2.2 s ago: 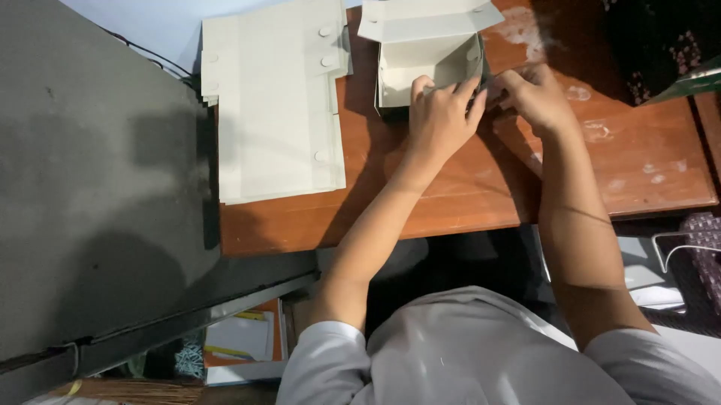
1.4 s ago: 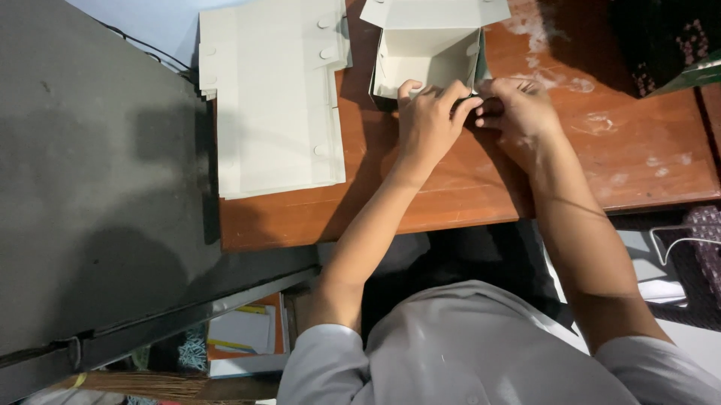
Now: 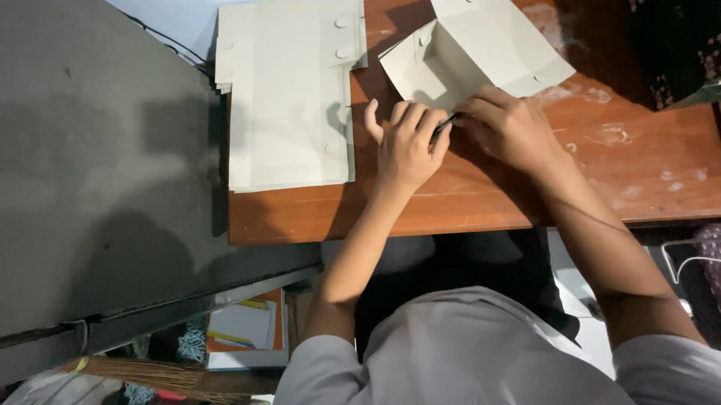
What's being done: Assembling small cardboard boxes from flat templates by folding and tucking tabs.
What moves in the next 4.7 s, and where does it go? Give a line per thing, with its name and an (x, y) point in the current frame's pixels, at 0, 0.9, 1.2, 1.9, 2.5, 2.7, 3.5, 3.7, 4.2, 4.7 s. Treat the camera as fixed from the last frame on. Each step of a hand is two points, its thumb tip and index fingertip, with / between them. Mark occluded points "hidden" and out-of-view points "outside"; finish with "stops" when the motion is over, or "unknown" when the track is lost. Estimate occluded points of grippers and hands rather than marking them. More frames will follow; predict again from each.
green printed cardboard box with lid: (462, 62) (461, 58) (463, 58) (468, 56) (468, 53) (457, 46) (466, 55) (463, 57) stops
left hand: (452, 127)/(445, 124) (439, 118)/(439, 121) (438, 114)/(433, 123) (431, 109)/(428, 125) (445, 110)/(435, 111) (458, 112)/(447, 117) (421, 96)/(423, 106) (419, 96)/(424, 109) (425, 100)/(427, 110) (434, 104)/(433, 115)
right hand: (462, 119)/(461, 110) (466, 127)/(460, 115) (469, 119)/(457, 116) (459, 120)/(452, 111) (465, 112)/(459, 105) (450, 130)/(464, 104) (443, 115)/(449, 109) (440, 113)/(446, 109) (442, 114)/(447, 107) (449, 117)/(453, 114)

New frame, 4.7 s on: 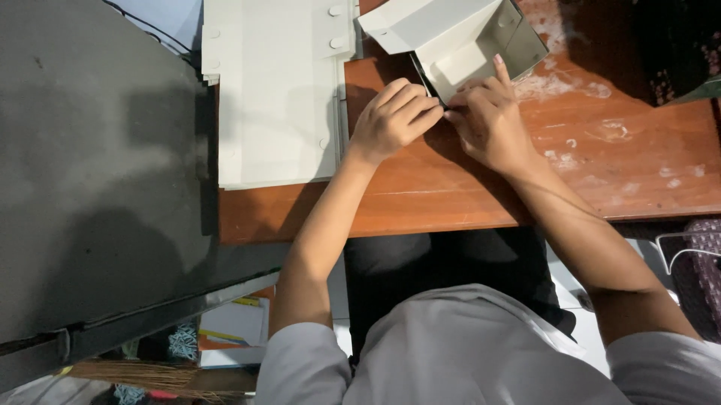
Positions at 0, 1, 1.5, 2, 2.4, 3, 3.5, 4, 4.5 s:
green printed cardboard box with lid: (464, 47) (449, 51) (451, 57) (463, 60) (453, 74) (446, 69) (420, 62) (421, 56) (416, 63)
left hand: (437, 98)/(436, 109) (440, 92)/(440, 103) (451, 120)/(442, 126) (443, 105)/(446, 118) (401, 63)/(352, 38) (416, 57)/(396, 45) outside/(516, 1) (482, 39)/(480, 30) (478, 57)/(475, 50)
right hand: (451, 111)/(455, 109) (464, 101)/(462, 108) (457, 102)/(452, 108) (515, 38)/(543, 41) (479, 33)/(536, 59) (509, 6)/(511, 19) (511, 14)/(507, 16) (510, 19)/(516, 23) (490, 48)/(493, 44)

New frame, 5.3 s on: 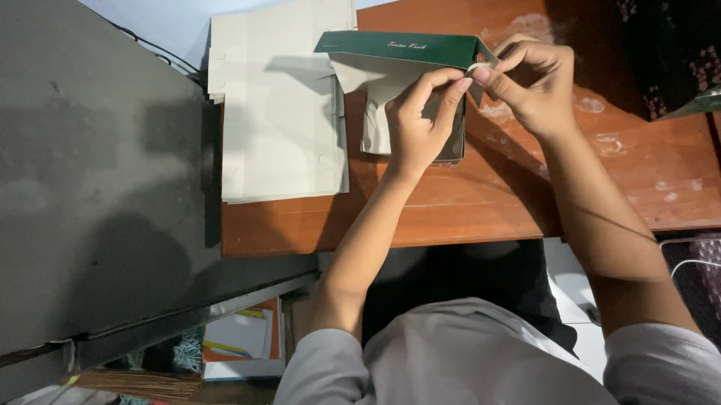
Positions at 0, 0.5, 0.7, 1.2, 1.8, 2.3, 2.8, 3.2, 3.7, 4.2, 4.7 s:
green printed cardboard box with lid: (406, 88) (406, 84) (404, 84) (405, 81) (404, 78) (395, 72) (435, 72) (453, 73) (449, 76) (453, 77) (456, 60)
left hand: (464, 83)/(462, 79) (461, 80)/(463, 77) (464, 81)/(463, 77) (464, 84)/(462, 68) (466, 84)/(462, 62) (456, 57)/(454, 58) (403, 56)/(374, 54) (372, 51)/(377, 40) (364, 52)/(384, 55) (403, 56)/(400, 56) (411, 81)/(402, 63)
right hand: (475, 71)/(492, 81) (475, 62)/(487, 69) (473, 69)/(486, 75) (476, 83)/(481, 72) (470, 80)/(461, 79) (446, 93)/(467, 39) (507, 55)/outside (515, 39)/outside (509, 40)/(503, 15) (501, 47)/(504, 1) (397, 70)/(418, 87)

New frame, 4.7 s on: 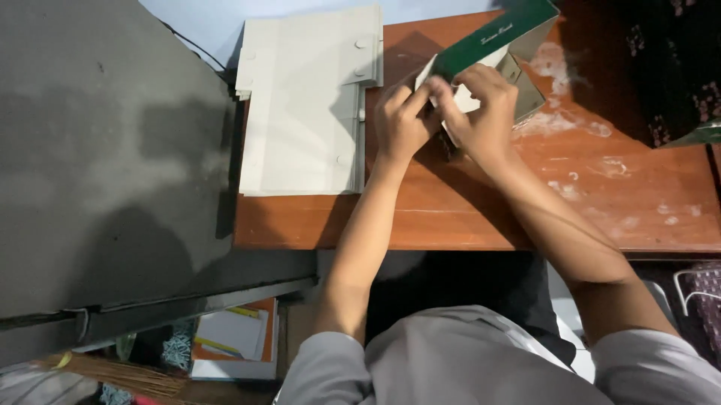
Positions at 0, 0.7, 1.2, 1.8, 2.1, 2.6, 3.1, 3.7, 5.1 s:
left hand: (444, 90)/(437, 73) (435, 90)/(437, 83) (440, 90)/(438, 92) (442, 91)/(440, 92) (439, 90)/(439, 79) (442, 92)/(439, 98) (446, 94)/(437, 86) (452, 84)/(434, 70) (437, 74)/(432, 57)
right hand: (434, 77)/(451, 96) (447, 93)/(455, 98) (448, 96)/(456, 100) (452, 96)/(458, 103) (457, 90)/(461, 94) (456, 93)/(459, 89) (455, 87)/(460, 95) (453, 82)/(476, 107) (445, 70)/(446, 82)

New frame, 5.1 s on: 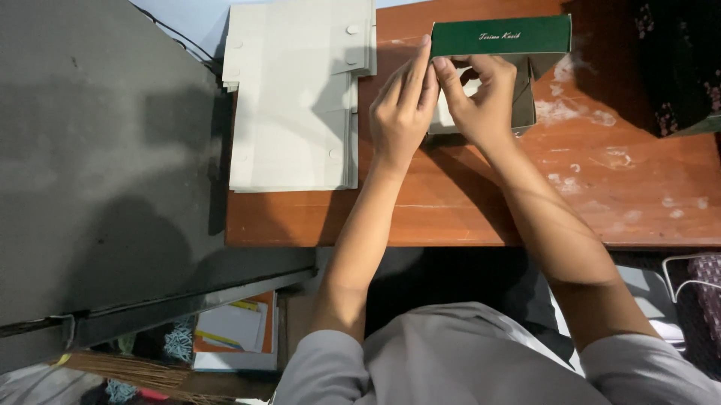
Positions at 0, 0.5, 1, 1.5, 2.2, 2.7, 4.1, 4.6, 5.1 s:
green printed cardboard box with lid: (493, 73) (488, 77) (487, 82) (490, 78) (482, 90) (482, 97) (479, 115) (476, 138) (471, 139)
left hand: (430, 63)/(424, 46) (426, 65)/(420, 50) (427, 62)/(425, 37) (430, 61)/(426, 45) (423, 54)/(420, 29) (417, 52)/(422, 42) (416, 94)/(417, 92) (410, 136)/(426, 109) (421, 177)/(430, 120)
right hand: (438, 59)/(440, 71) (439, 66)/(456, 94) (436, 81)/(432, 73) (439, 59)/(455, 86) (523, 68)/(596, 26) (552, 69)/(578, 1) (528, 104)/(531, 79) (523, 178)/(512, 128) (503, 181)/(489, 145)

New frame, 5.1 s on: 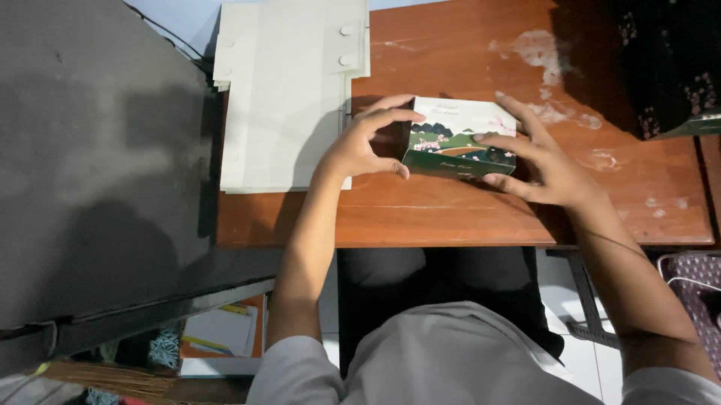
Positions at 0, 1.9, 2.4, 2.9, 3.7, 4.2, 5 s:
flat cardboard box template: (285, 93) (284, 96) (259, 50) (283, 87) (249, 19) (346, 75) (462, 142)
left hand: (413, 175)/(422, 119) (287, 113)/(283, 120) (258, 11)/(260, 11) (301, 169)/(304, 134) outside (299, 28)/(298, 47) (439, 96)/(414, 53)
right hand: (493, 180)/(480, 143) (560, 102)/(583, 65) unknown

